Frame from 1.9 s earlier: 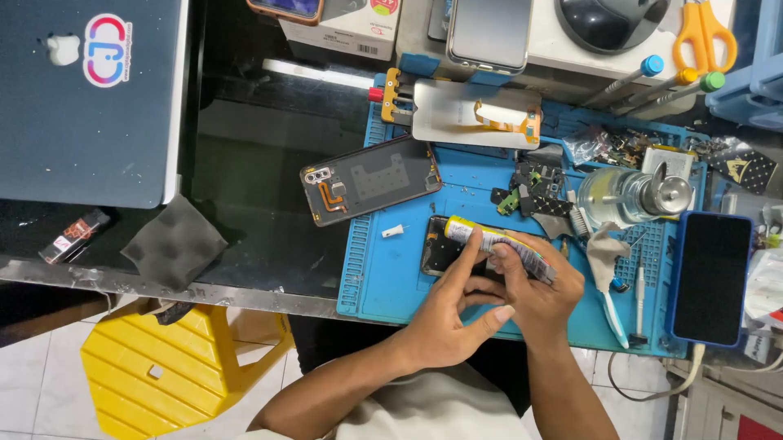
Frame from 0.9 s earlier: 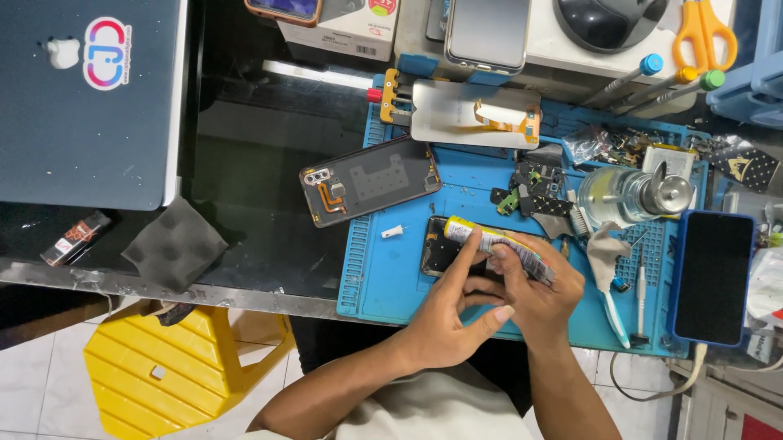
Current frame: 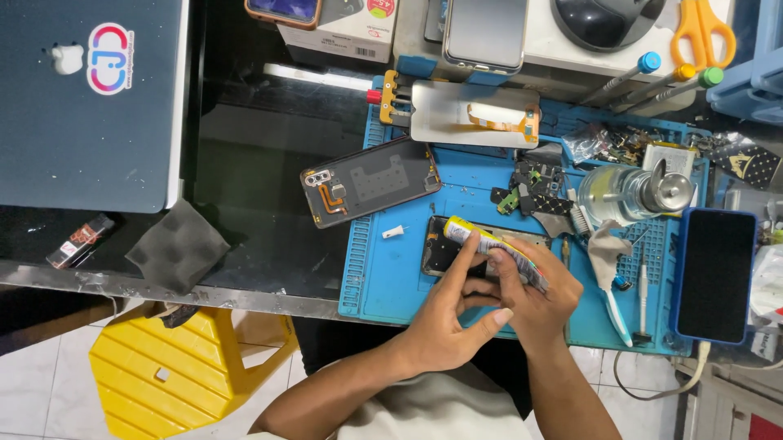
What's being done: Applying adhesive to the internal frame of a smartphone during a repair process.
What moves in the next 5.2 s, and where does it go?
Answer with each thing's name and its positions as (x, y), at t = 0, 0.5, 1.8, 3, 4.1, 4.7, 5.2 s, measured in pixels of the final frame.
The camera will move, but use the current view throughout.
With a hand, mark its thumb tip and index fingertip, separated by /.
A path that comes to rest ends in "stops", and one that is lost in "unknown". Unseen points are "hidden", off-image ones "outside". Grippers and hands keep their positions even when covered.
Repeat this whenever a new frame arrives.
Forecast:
yellow and silver glue tube: (493, 248) (479, 253) (504, 257) (636, 283) (486, 280) stops
left hand: (505, 312)/(474, 233) (501, 323)/(466, 239) (459, 315)/(418, 253) (423, 257)/(421, 237) (489, 342)/(468, 268) (486, 340)/(457, 271) (488, 340)/(462, 270)
right hand: (496, 252)/(506, 242) (487, 267)/(497, 257) (510, 266)/(527, 255) (651, 296)/(656, 283) (488, 298)/(505, 290) (482, 303)/(498, 290) (482, 300)/(499, 287)

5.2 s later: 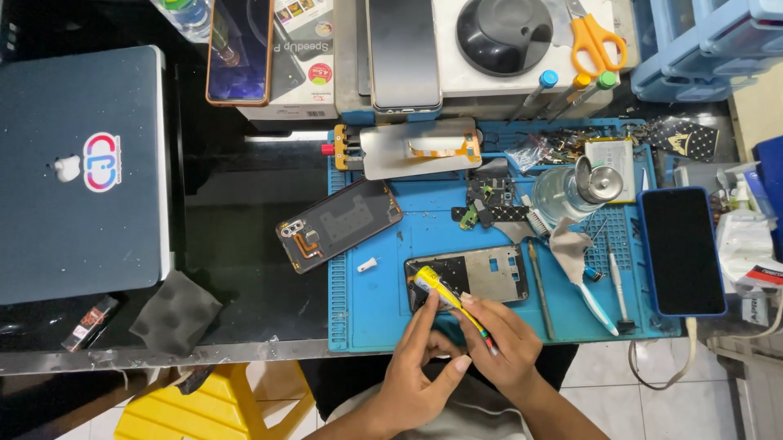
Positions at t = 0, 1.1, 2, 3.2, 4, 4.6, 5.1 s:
yellow and silver glue tube: (450, 301) (454, 301) (481, 291) (535, 265) (458, 273) (452, 262) (445, 264)
smartphone internal frame: (466, 279) (466, 279) (466, 279) (460, 263) stops
left hand: (464, 357)/(430, 293) (467, 360)/(433, 291) (464, 359)/(452, 333) (437, 314)/(387, 254) (469, 331)/(437, 265) (459, 314)/(434, 250) (456, 312)/(428, 252)
right hand: (456, 318)/(467, 303) (460, 317)/(470, 303) (484, 298)/(492, 285) (537, 267)/(540, 258) (466, 284)/(474, 271) (462, 273)/(469, 262) (454, 276)/(463, 266)

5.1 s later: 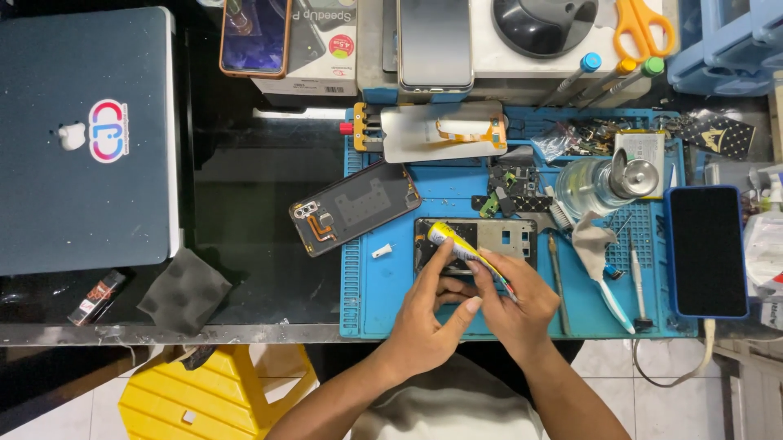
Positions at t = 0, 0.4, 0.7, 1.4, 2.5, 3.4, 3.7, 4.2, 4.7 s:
right hand: (474, 265)/(485, 255) (476, 265)/(485, 256) (475, 261)/(483, 257) (482, 266)/(489, 259) (477, 267)/(488, 261) (473, 284)/(481, 272) (468, 284)/(480, 272) stops

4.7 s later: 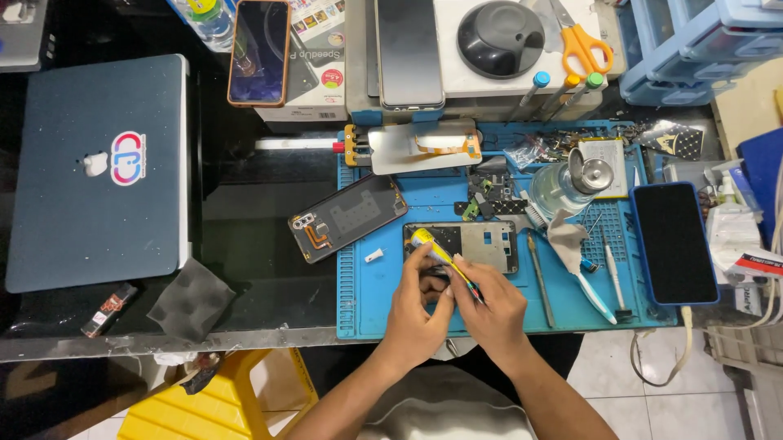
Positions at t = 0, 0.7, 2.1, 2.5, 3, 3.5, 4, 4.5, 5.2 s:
left hand: (453, 287)/(433, 244) (453, 286)/(436, 242) (452, 287)/(435, 242) (452, 287)/(434, 244) (454, 286)/(437, 242) (455, 287)/(439, 242) (454, 286)/(440, 240) (454, 296)/(442, 247) (426, 289)/(386, 242)

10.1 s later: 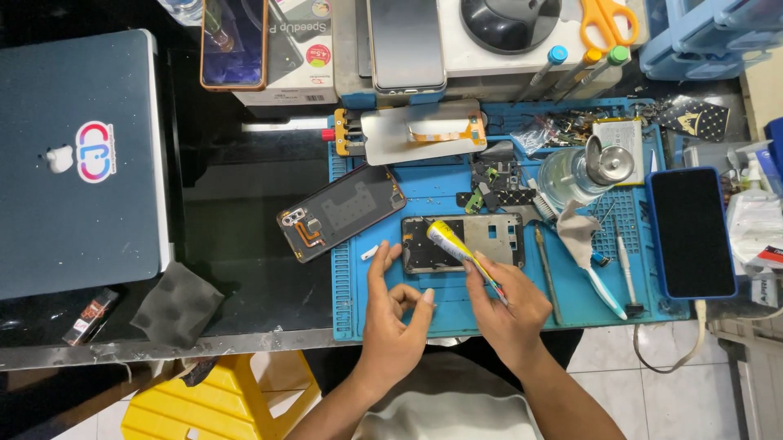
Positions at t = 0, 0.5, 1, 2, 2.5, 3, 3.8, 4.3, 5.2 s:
yellow and silver glue tube: (462, 253) (462, 253) (469, 253) (470, 253) (473, 253) (474, 253) (473, 253) (479, 252) (489, 253)
right hand: (467, 266)/(481, 260) (468, 265)/(482, 260) (473, 266)/(486, 260) (474, 266)/(487, 258) (478, 265)/(491, 259) (479, 266)/(491, 258) (480, 265)/(492, 259) (484, 264)/(496, 257) (494, 264)/(506, 258)

